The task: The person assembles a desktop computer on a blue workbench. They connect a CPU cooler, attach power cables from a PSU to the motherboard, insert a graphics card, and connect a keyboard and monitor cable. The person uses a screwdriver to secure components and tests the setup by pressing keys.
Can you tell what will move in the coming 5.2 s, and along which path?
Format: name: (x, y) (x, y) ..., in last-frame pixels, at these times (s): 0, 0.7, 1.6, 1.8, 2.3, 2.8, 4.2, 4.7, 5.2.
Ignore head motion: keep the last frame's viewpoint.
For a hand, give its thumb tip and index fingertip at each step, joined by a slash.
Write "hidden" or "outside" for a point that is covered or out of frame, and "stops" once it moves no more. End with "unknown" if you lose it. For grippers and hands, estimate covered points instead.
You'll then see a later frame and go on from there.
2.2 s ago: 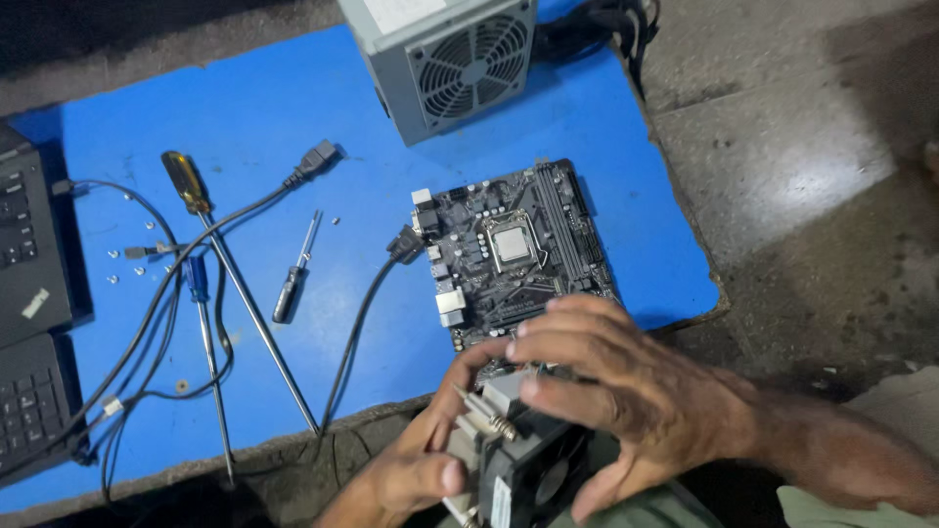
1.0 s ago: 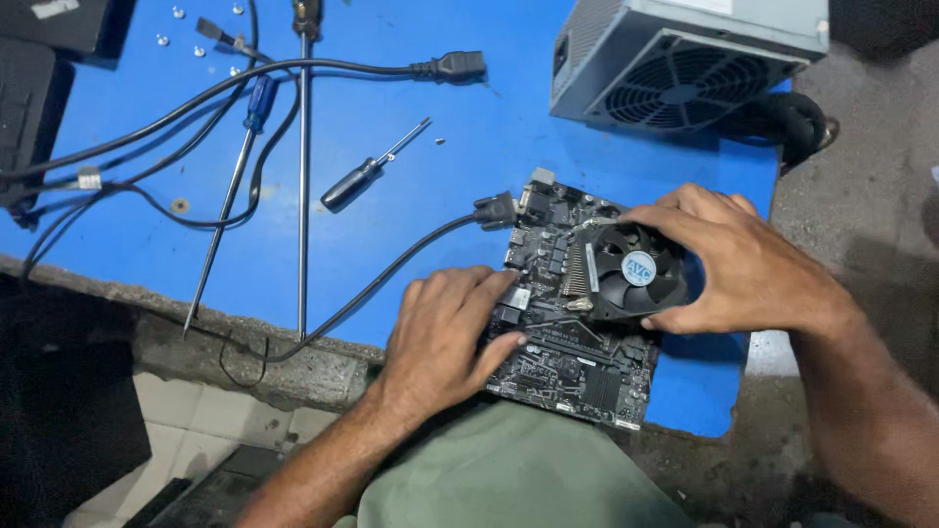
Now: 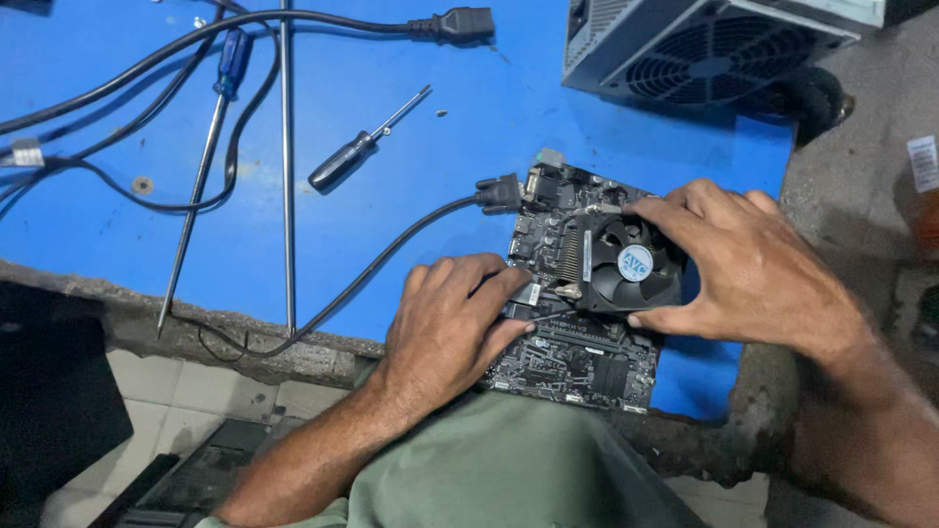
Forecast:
black CPU cooler fan with heatsink: (631, 264) (609, 289) stops
24-pin power cable with wide white connector: hidden hidden hidden hidden hidden hidden (827, 235) (672, 222) (669, 222)
left hand: (523, 331)/(521, 274) (523, 352)/(518, 291) (516, 363)/(510, 306) (513, 363)/(506, 306) (514, 363)/(512, 310) (517, 365)/(512, 309) (480, 363)/(466, 303) unknown
right hand: (643, 328)/(641, 210) (709, 259)/(714, 232) (686, 236)/(676, 208) (669, 250)/(672, 231) (650, 237)/(674, 221) (661, 235)/(670, 219) (861, 199)/(880, 182) (690, 230)/(695, 209) (678, 229)/(668, 224)

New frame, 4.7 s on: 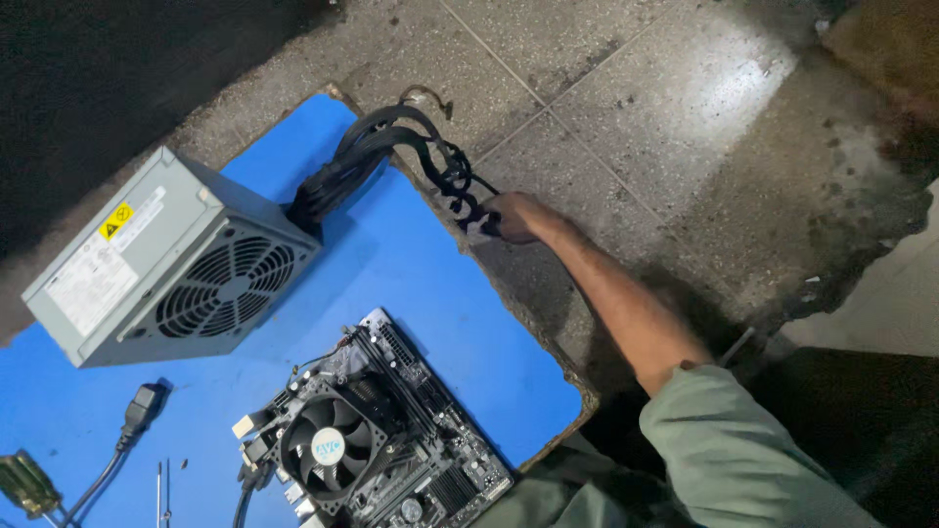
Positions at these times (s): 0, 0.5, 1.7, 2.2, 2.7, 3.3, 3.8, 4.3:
24-pin power cable with wide white connector: (481, 217) (473, 225) (459, 414) (342, 326) (369, 341) (358, 339) (350, 337) (351, 327)
right hand: (496, 210)/(483, 193) (477, 227)/(476, 226) (455, 387)/(435, 377) (369, 350)/(321, 298) (381, 357)/(359, 326) (367, 352)/(343, 323) (357, 358)/(343, 328) (346, 350)/(348, 332)

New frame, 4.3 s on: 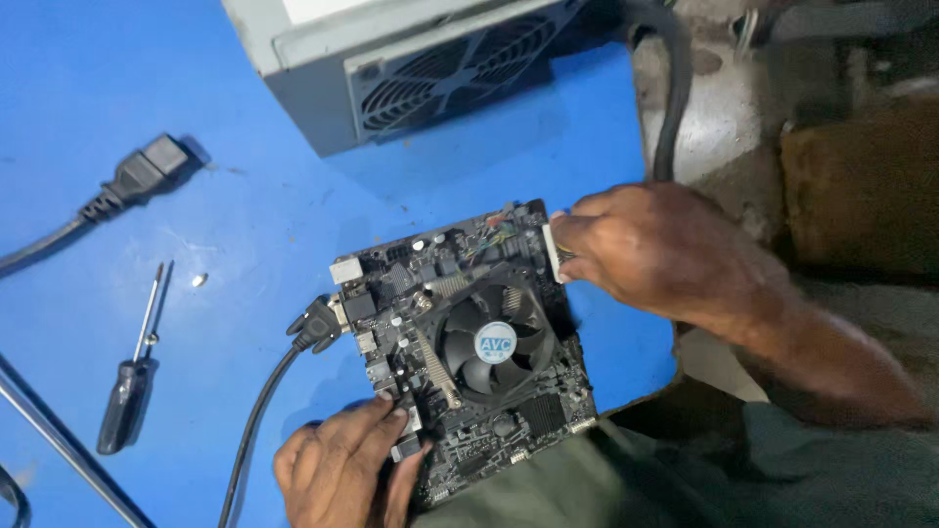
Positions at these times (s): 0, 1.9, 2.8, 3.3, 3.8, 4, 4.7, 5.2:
24-pin power cable with wide white connector: (556, 251) (567, 278) stops
CPU power cable with small white connectors: hidden outside (397, 266) (395, 249) (397, 247) (392, 255) (400, 257) (420, 261)
left hand: (418, 451)/(395, 418) (380, 437)/(326, 425) (419, 498)/(359, 456) (401, 500)/(356, 454) (388, 472)/(375, 449) (388, 473)/(375, 450) (392, 479)/(378, 460) (418, 487)/(377, 445)
right hand: (553, 277)/(560, 257) outside (412, 268)/(398, 242) (392, 261)/(400, 239) (392, 259)/(413, 239) (389, 267)/(408, 244) (396, 270)/(412, 248) (529, 364)/(510, 277)

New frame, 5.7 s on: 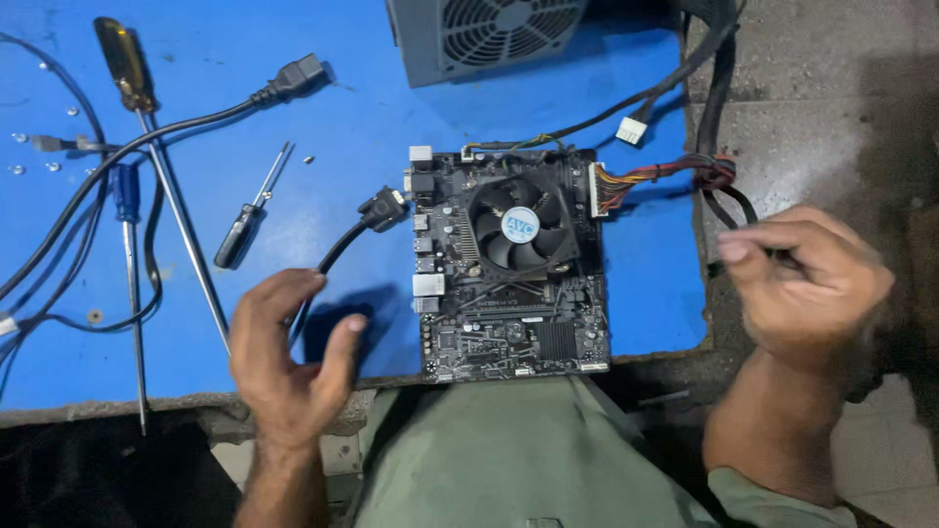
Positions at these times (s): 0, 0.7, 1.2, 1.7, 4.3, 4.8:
black VGA monitor cable: (383, 210) (396, 193) (395, 179) (397, 185) (390, 175) (390, 175)
left hand: (364, 308)/(324, 274) (399, 216)/(374, 183) (384, 204)/(381, 164) (390, 213)/(385, 162) (361, 289)/(361, 268) (391, 270)/(387, 245)
right hand: (721, 237)/(737, 231) (491, 280)/(499, 192) (424, 250)/(454, 187) (425, 253)/(437, 190) unknown

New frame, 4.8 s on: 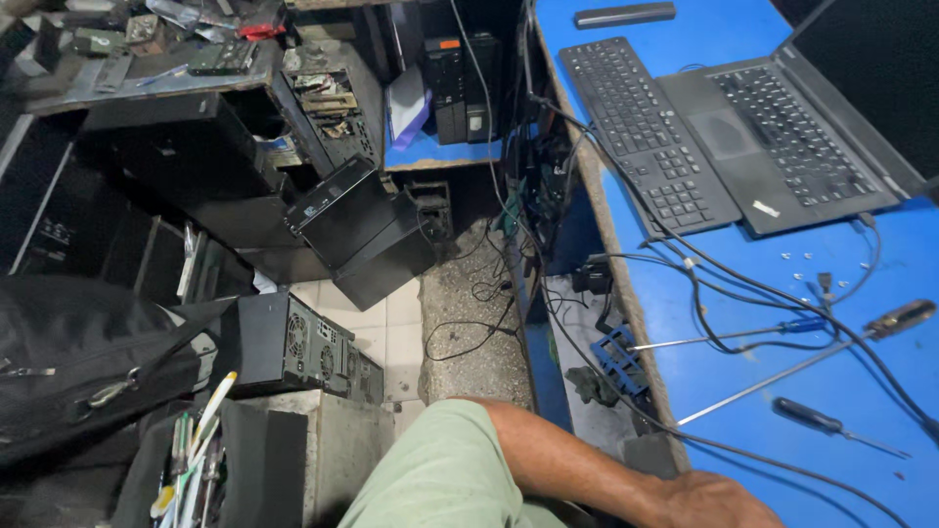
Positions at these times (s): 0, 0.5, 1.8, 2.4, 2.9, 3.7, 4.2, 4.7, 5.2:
small black-handled screwdriver: (829, 425) (829, 425) (829, 425) (791, 430) (816, 383) outside outside outside outside
black AC power cord: (930, 430) (930, 430) (930, 430) (930, 430) (930, 430) (935, 466) outside outside outside
left hand: outside outside outside (826, 476)/(830, 446) (854, 461)/(842, 441) outside outside outside outside

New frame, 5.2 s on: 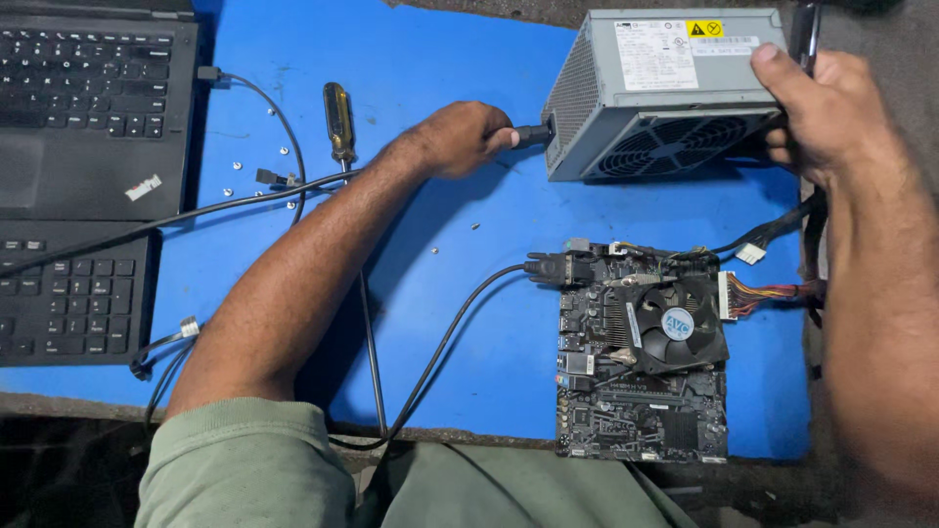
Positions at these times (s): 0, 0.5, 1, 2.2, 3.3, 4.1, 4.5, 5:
small black-handled screwdriver: (805, 38) (799, 49) (791, 62) (887, 456) (793, 429) (825, 435) (838, 463) (812, 462)
left hand: (518, 134)/(501, 146) (517, 132)/(506, 137) (523, 138)/(513, 140) (575, 422)/(550, 379) (599, 420)/(566, 371) (601, 420)/(568, 371) (603, 423)/(574, 372) (580, 414)/(563, 390)
right hand: (762, 48)/(760, 91) (766, 59)/(756, 97) (765, 64)/(753, 101) (900, 470)/(842, 454) (802, 448)/(761, 441) (835, 450)/(788, 441) (827, 454)/(834, 440) (796, 454)/(810, 442)

